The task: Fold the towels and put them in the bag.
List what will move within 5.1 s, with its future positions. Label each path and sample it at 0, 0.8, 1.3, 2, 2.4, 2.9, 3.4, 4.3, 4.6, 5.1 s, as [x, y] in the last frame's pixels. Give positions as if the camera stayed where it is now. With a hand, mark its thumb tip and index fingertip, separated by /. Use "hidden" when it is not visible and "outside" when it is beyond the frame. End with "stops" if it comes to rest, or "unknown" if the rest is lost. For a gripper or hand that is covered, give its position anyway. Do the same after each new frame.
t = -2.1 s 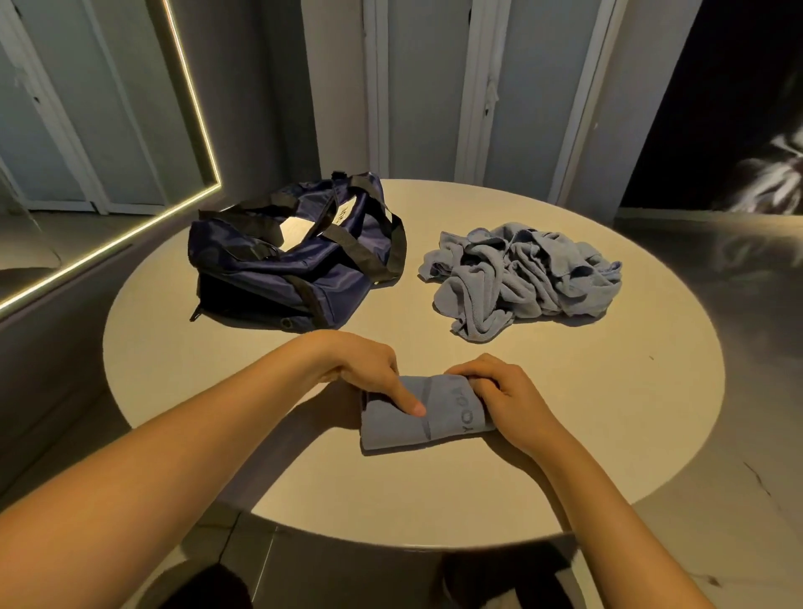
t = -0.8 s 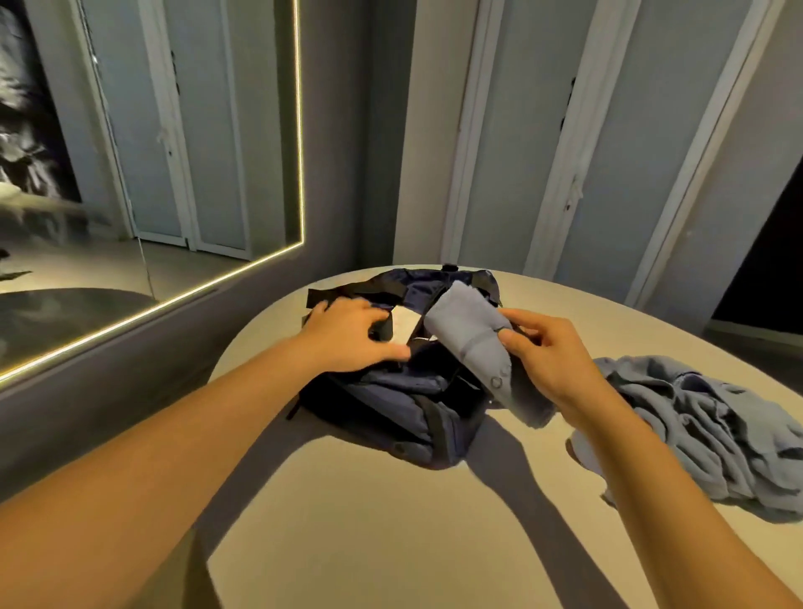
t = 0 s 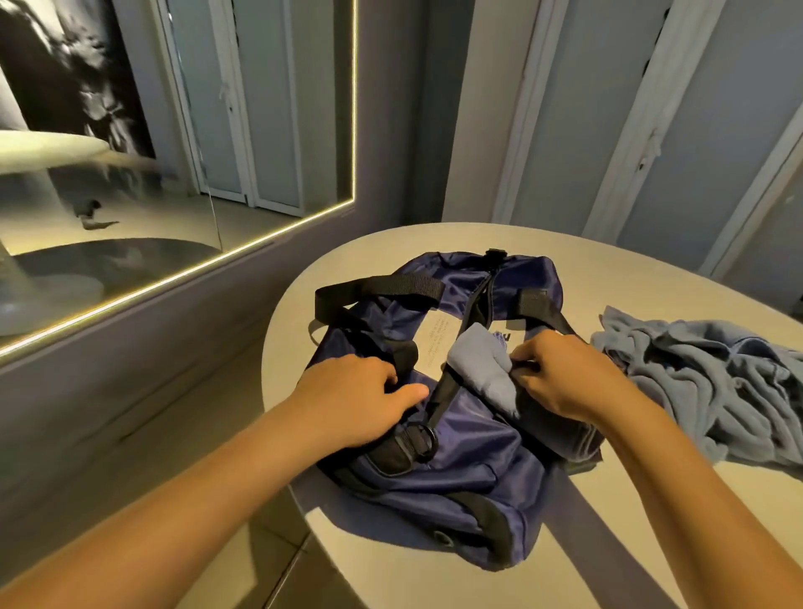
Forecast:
folded blue-grey towel: [514, 392] [540, 421] [426, 311] [415, 381] [416, 366] [415, 374] [465, 332] stops
navy duffel bag: [445, 408] [450, 441] [446, 427] [455, 420] [457, 414] [451, 423] [453, 424] [451, 367] [454, 358] [474, 354]
blue-grey Yoga Fitness towel: [703, 396] [703, 396] [703, 396] [703, 396] [703, 396] [703, 396] [703, 396] [703, 396] [713, 383] [745, 367]
left hand: [432, 382]/[395, 392] [400, 359]/[394, 372] [347, 312]/[357, 326] [360, 294]/[364, 305] [367, 269]/[360, 299] [382, 295]/[381, 308] [425, 358]/[429, 326] [492, 372]/[427, 310] [493, 361]/[434, 303] [529, 303]/[467, 269]
right hand: [517, 366]/[510, 378] [533, 388]/[524, 394] [449, 303]/[442, 284] [384, 353]/[412, 361] [407, 360]/[427, 367] [415, 361]/[445, 375] [507, 353]/[502, 349] [521, 360]/[523, 335] [651, 410]/[691, 414] [759, 298]/[742, 310]

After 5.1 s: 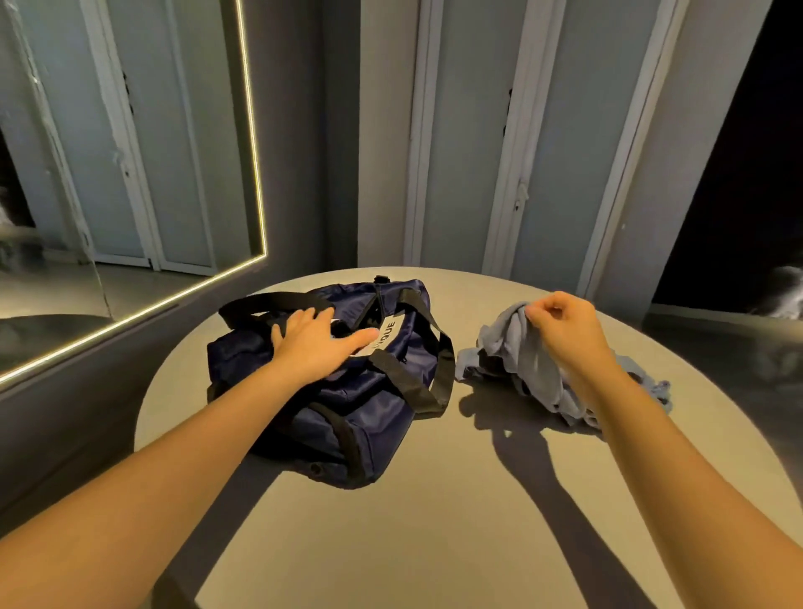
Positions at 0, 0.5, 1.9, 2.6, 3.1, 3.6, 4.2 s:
blue-grey Yoga Fitness towel: [540, 358] [571, 373] [446, 594] [456, 596] [510, 493] [512, 525] [499, 567]
left hand: [376, 330]/[333, 308] [523, 231]/[517, 237] [357, 503]/[339, 495] [322, 527]/[321, 535] [413, 379]/[416, 375] [425, 518]/[415, 532] [463, 551]/[467, 570]
right hand: [530, 305]/[525, 315] [557, 173]/[546, 185] [594, 514]/[595, 523] [588, 472]/[579, 469] [581, 435]/[582, 443] [600, 557]/[618, 558] [669, 573]/[608, 543]

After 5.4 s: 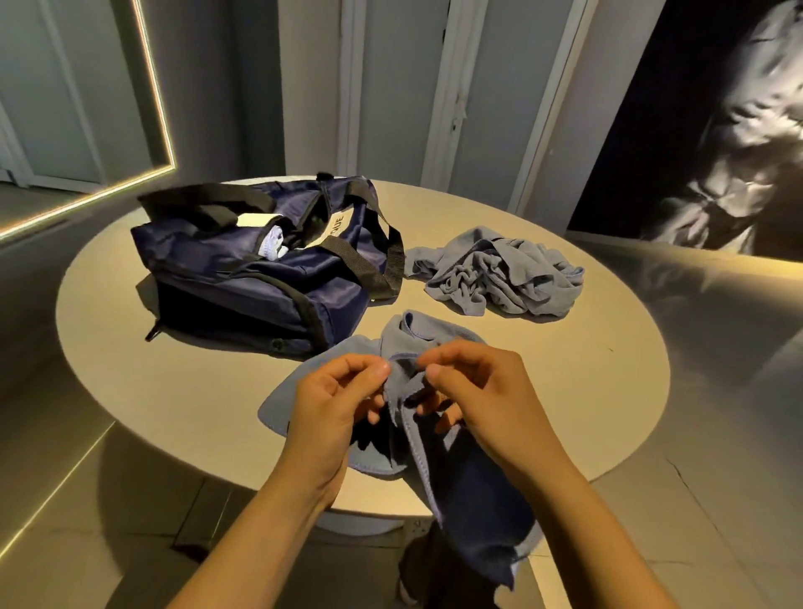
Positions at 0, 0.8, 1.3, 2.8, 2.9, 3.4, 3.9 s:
blue-grey Yoga Fitness towel: [420, 421] [418, 425] [419, 429] [464, 387] [466, 389] [465, 392] [458, 390]
left hand: [386, 368]/[393, 373] [394, 379]/[406, 368] [400, 383]/[414, 372] [430, 404]/[442, 410] [448, 407]/[450, 414] [466, 438]/[446, 431] [424, 423]/[426, 424]
right hand: [433, 368]/[417, 367] [417, 391]/[411, 385] [407, 393]/[432, 386] [538, 328]/[521, 342] [542, 330]/[529, 342] [548, 332]/[537, 342] [552, 332]/[539, 339]

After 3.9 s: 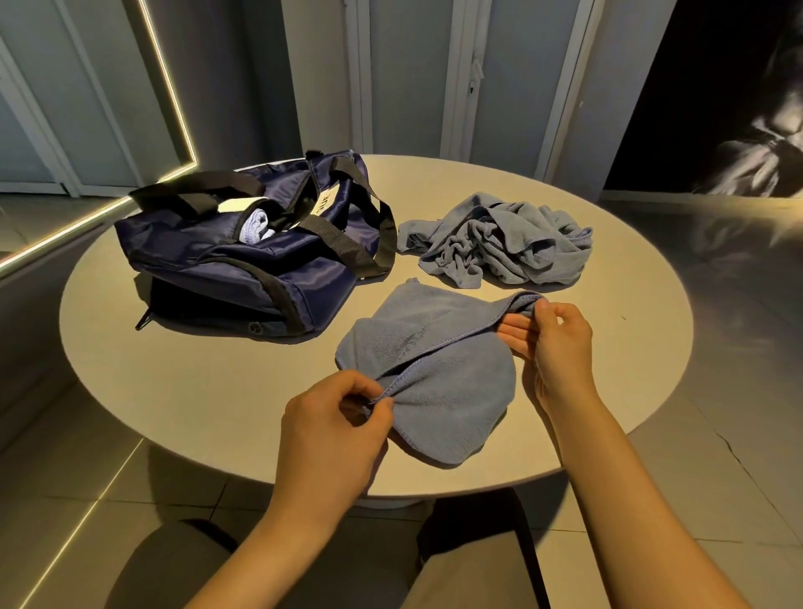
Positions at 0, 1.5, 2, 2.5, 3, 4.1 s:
blue-grey Yoga Fitness towel: [433, 367] [324, 313] [365, 358] [390, 366] [397, 373] [435, 361]
left hand: [388, 401]/[386, 403] outside outside outside/[31, 82] [276, 230]/[280, 230] [467, 352]/[442, 319]
right hand: [543, 300]/[530, 309] outside outside outside [535, 230]/[528, 227] [531, 371]/[527, 380]

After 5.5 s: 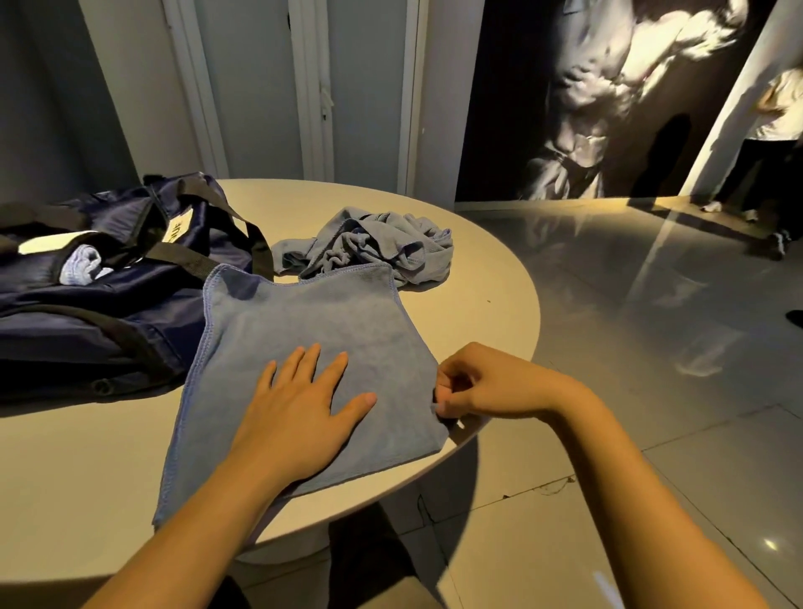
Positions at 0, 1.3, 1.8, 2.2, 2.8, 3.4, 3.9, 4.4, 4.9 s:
blue-grey Yoga Fitness towel: [314, 377] [318, 432] [322, 431] [328, 435] [319, 429] [336, 360] [341, 399] [343, 409] [340, 414]
left hand: [370, 391]/[346, 345] [380, 460]/[347, 391] [335, 431]/[302, 369] [305, 383]/[278, 376] [231, 303]/[213, 303] [201, 246]/[208, 242] [174, 367]/[196, 363] [196, 480]/[200, 475] [194, 497]/[198, 501]
right hand: [439, 406]/[456, 410] [441, 348]/[451, 363] [388, 307]/[400, 301] [385, 302]/[394, 302] [380, 300]/[388, 295] [411, 226]/[413, 228] [461, 313]/[456, 313] [479, 390]/[471, 392] [475, 410]/[478, 418]

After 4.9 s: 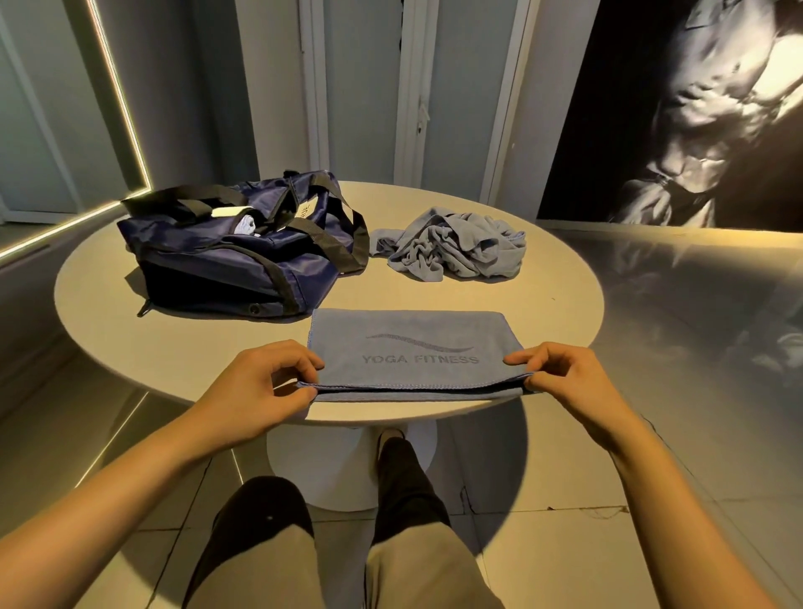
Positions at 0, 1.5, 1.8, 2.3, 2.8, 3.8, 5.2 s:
blue-grey Yoga Fitness towel: [417, 355] [432, 362] [435, 315] [411, 169] [393, 334] [397, 328] [400, 331]
left hand: [311, 390]/[316, 389] [492, 334]/[470, 319] [462, 228]/[458, 234] [362, 106]/[369, 86] [329, 376]/[336, 374] [351, 294]/[346, 290] [401, 319]/[398, 298]
right hand: [526, 378]/[528, 382] [511, 378]/[528, 369] [524, 276]/[520, 286] [476, 85]/[467, 86] [455, 356]/[449, 359] [431, 290]/[436, 302] [432, 337]/[454, 320]

